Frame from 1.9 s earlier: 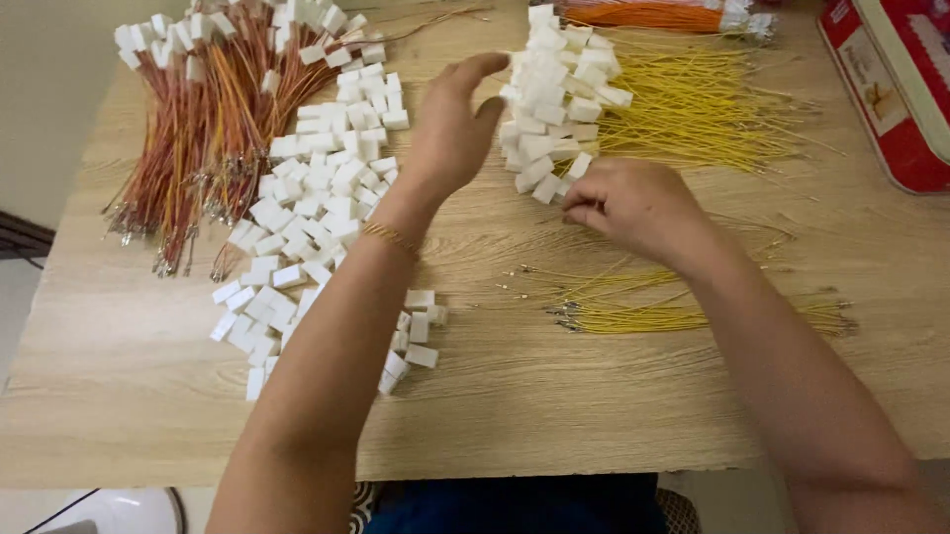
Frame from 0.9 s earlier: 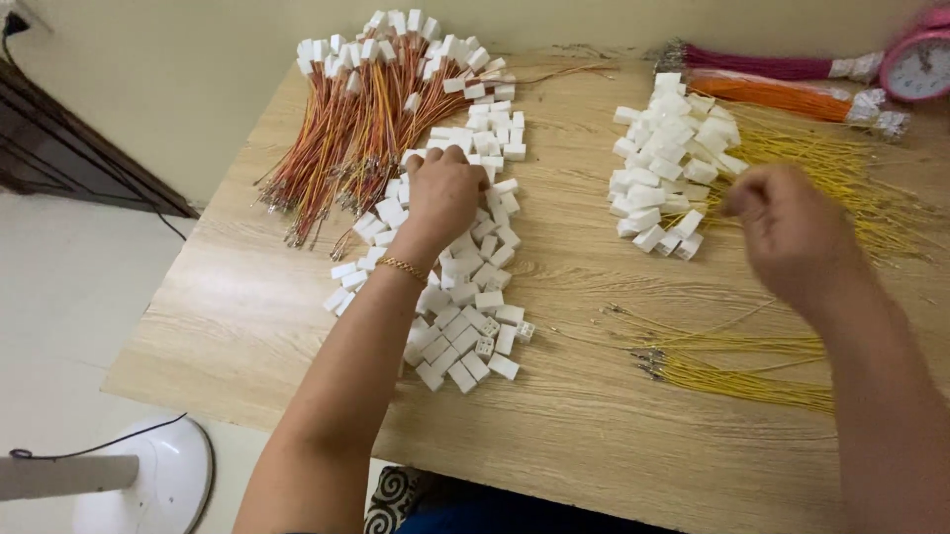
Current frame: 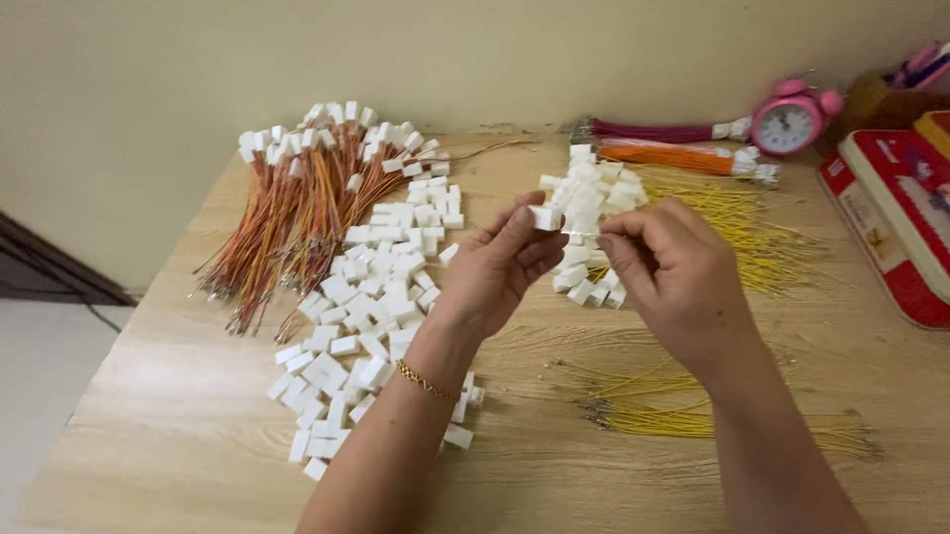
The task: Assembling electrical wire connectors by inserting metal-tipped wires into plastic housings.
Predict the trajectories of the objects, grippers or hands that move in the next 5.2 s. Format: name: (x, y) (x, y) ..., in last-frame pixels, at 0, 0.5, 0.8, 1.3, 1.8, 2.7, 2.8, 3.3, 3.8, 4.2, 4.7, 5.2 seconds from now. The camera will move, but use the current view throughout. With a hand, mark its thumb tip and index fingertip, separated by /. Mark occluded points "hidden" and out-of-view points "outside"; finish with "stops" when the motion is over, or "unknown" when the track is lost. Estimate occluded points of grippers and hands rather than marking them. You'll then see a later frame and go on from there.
white plastic connector housing: (545, 218) (563, 229) (564, 232) (569, 237) (576, 242) (580, 229) (595, 196) hidden hidden hidden hidden hidden
yellow metal-tipped wire: (612, 236) (623, 245) (624, 245) (630, 251) (625, 248) (627, 233) (640, 198) hidden hidden hidden hidden hidden
white plastic connector housing: hidden hidden hidden hidden hidden hidden hidden hidden (507, 251) (563, 216) (547, 217) (547, 218)
yellow metal-tipped wire: hidden hidden hidden hidden hidden hidden hidden hidden hidden hidden (663, 211) (639, 227)
left hand: (521, 214)/(540, 198) (536, 218)/(559, 209) (541, 220)/(561, 216) (543, 225)/(567, 219) (551, 227)/(571, 224) (544, 234)/(548, 208) (489, 211)/(472, 179) (490, 284)/(478, 256) (525, 259)/(513, 239) (564, 224)/(567, 215) (526, 211)/(547, 191) (533, 220)/(543, 193)
right hand: (605, 242)/(604, 228) (620, 246)/(617, 237) (626, 240)/(625, 238) (624, 240)/(623, 243) (608, 255)/(612, 246) (617, 227)/(619, 229) (631, 185)/(637, 194) (609, 306)/(608, 311) (589, 358)/(591, 354) (546, 383)/(554, 376) (658, 213)/(657, 210) (631, 234)/(628, 222)

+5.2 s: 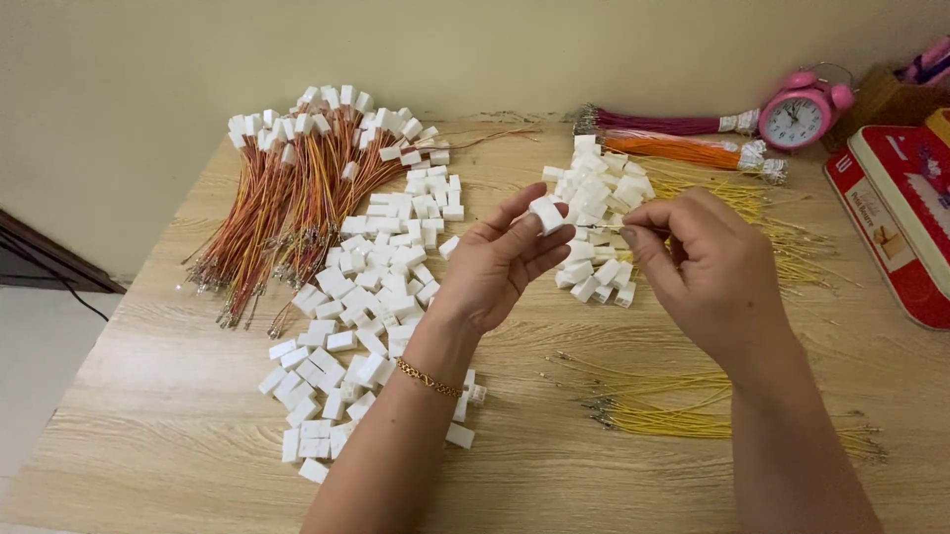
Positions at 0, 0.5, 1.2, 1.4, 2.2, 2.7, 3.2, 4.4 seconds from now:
white plastic connector housing: (546, 215) (557, 214) (555, 217) (559, 220) (566, 236) (569, 242) (567, 234) (583, 229)
yellow metal-tipped wire: (641, 228) (640, 233) (650, 232) (656, 231) (646, 246) (634, 255) (628, 249) (633, 236)
left hand: (532, 217)/(542, 188) (546, 233)/(550, 190) (550, 236)/(544, 184) (552, 238)/(557, 210) (548, 231)/(567, 215) (549, 232)/(570, 217) (545, 226)/(563, 210) (562, 222)/(571, 205)
right hand: (633, 235)/(631, 223) (632, 240)/(627, 225) (643, 236)/(639, 221) (647, 234)/(643, 220) (633, 254)/(630, 240) (618, 261)/(618, 253) (612, 261)/(607, 255) (605, 236)/(600, 229)

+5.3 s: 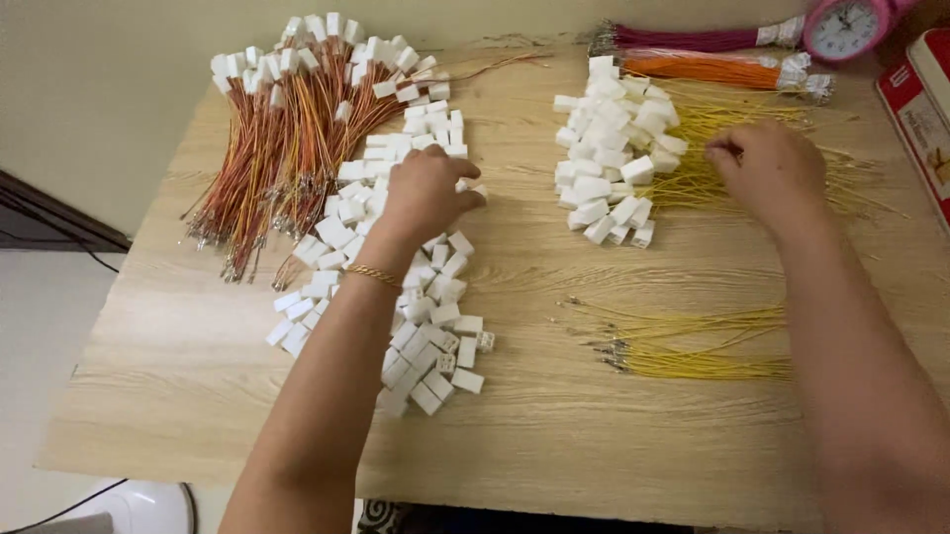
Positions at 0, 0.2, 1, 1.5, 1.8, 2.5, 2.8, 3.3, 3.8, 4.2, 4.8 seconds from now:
white plastic connector housing: (475, 190) (487, 186) (560, 163) (547, 166) (552, 171) (562, 171) (566, 172) (574, 176) (585, 184) (587, 187) (591, 189)
yellow metal-tipped wire: hidden hidden (697, 182) (686, 171) (662, 180) (657, 189) (659, 187) (658, 187) (656, 198) stops
left hand: (482, 200)/(472, 176) (478, 207)/(464, 198) (545, 153)/(568, 133) (538, 164)/(549, 135) (533, 168)/(552, 136) (542, 167)/(560, 133) (542, 167)/(562, 136) (550, 171)/(566, 141) (559, 176)/(577, 151) (563, 178)/(578, 153) (565, 181)/(580, 158)
right hand: (713, 150)/(721, 154) (676, 208)/(681, 205) (695, 196)/(693, 190) (674, 180)/(678, 169) (653, 186)/(654, 168) (645, 194)/(650, 185) (651, 196)/(650, 184) (649, 192)/(651, 184) (649, 194)/(651, 189) (645, 198)/(647, 190) (640, 198)/(641, 192)

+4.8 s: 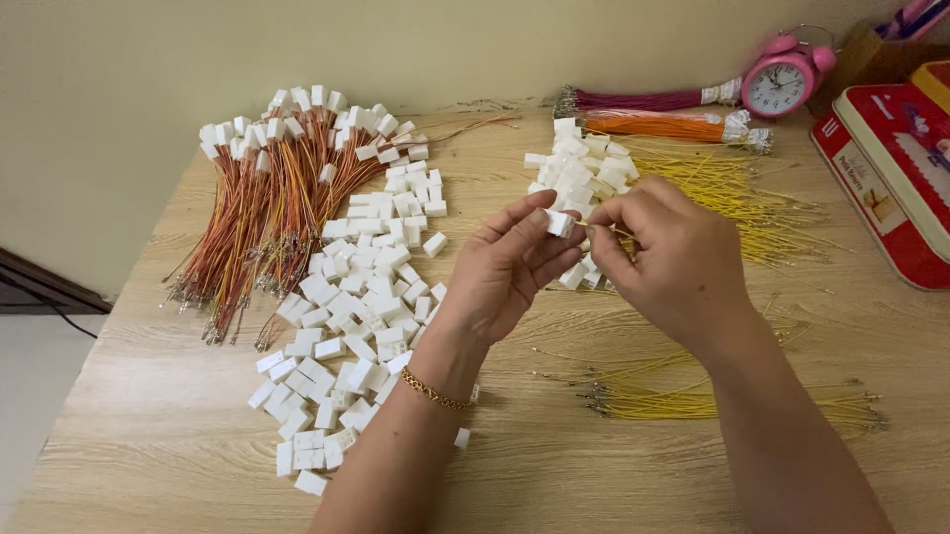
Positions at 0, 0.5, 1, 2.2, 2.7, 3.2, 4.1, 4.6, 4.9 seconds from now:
white plastic connector housing: (560, 224) (551, 216) (559, 224) (561, 227) (564, 141) hidden hidden hidden hidden
yellow metal-tipped wire: (610, 228) (617, 225) (612, 232) (607, 233) (648, 150) hidden hidden hidden hidden
white plastic connector housing: (435, 243) (435, 243) (435, 243) (435, 243) (435, 243) (435, 243) (443, 209) (522, 217) (519, 210)
left hand: (537, 217)/(549, 197) (526, 213)/(538, 192) (537, 217)/(550, 199) (543, 224)/(550, 207) (586, 152)/(582, 119) (426, 222)/(424, 209) (464, 214)/(455, 195) (519, 226)/(519, 199) (513, 211)/(522, 185)
right hand: (601, 230)/(601, 225) (612, 224)/(611, 223) (609, 226)/(607, 224) (583, 230)/(590, 231) (678, 162)/(684, 147) (561, 293)/(563, 283) (553, 289)/(559, 275) (559, 279)/(566, 275) (609, 214)/(611, 210)

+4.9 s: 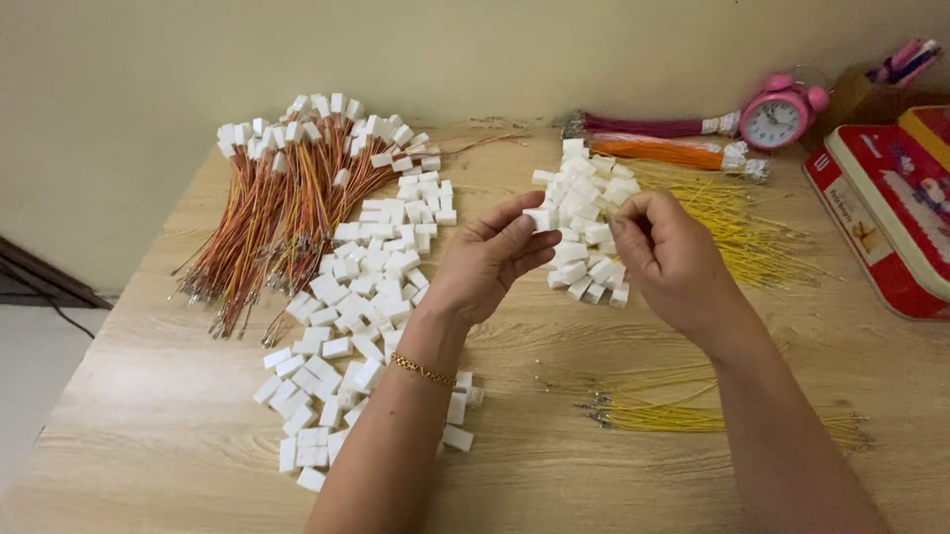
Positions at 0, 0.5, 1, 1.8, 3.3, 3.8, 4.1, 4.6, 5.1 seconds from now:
white plastic connector housing: (536, 220) (561, 226) (569, 231) (584, 237) (572, 237) (604, 147) hidden hidden hidden
yellow metal-tipped wire: (623, 221) (627, 237) (623, 241) (626, 247) (622, 242) (642, 144) hidden hidden hidden
white plastic connector housing: hidden hidden hidden hidden hidden hidden hidden (475, 188) (546, 214)
left hand: (525, 222)/(535, 198) (537, 227)/(550, 204) (543, 231)/(556, 207) (554, 235)/(567, 216) (564, 237)/(574, 216) (419, 214)/(414, 201) (438, 219)/(440, 211) (491, 195)/(478, 180) (539, 210)/(542, 192)
right hand: (618, 228)/(619, 225) (612, 237)/(612, 231) (610, 236)/(615, 240) (610, 247)/(611, 237) (604, 243)/(609, 244) (632, 143)/(635, 143) (627, 201)/(626, 197) (585, 376)/(585, 375) (551, 354)/(565, 357)

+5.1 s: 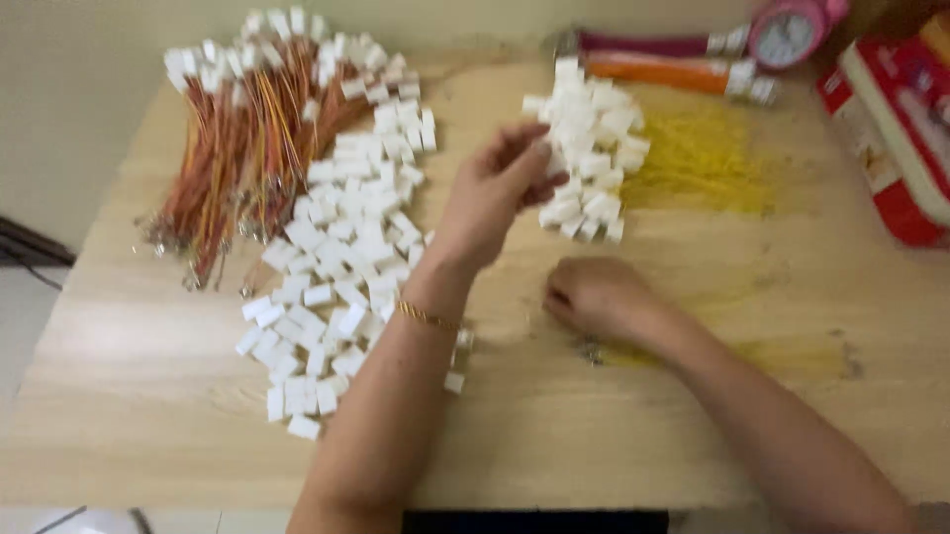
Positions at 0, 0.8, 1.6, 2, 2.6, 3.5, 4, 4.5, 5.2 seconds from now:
white plastic connector housing: (546, 153) (550, 148) (568, 158) (575, 165) (583, 166) hidden hidden hidden hidden
yellow metal-tipped wire: hidden (631, 154) (635, 170) (633, 170) (638, 170) (632, 131) hidden hidden hidden
white plastic connector housing: hidden hidden hidden hidden hidden hidden (486, 196) (550, 136) (540, 150)
yellow metal-tipped wire: hidden hidden hidden hidden hidden hidden hidden (556, 342) (642, 142)
left hand: (539, 147)/(542, 128) (523, 141)/(544, 130) (542, 149)/(564, 140) (552, 157)/(568, 145) (563, 162)/(574, 152) (445, 261)/(418, 253) (503, 218)/(494, 177) (526, 135)/(538, 111) (515, 136)/(520, 121)
right hand: (549, 301)/(562, 303) (611, 159)/(611, 153) (621, 162)/(626, 168) (617, 161)/(616, 168) (617, 167)/(616, 173) (626, 137)/(631, 124) (603, 329)/(604, 330) (556, 339)/(566, 328) (632, 143)/(633, 138)

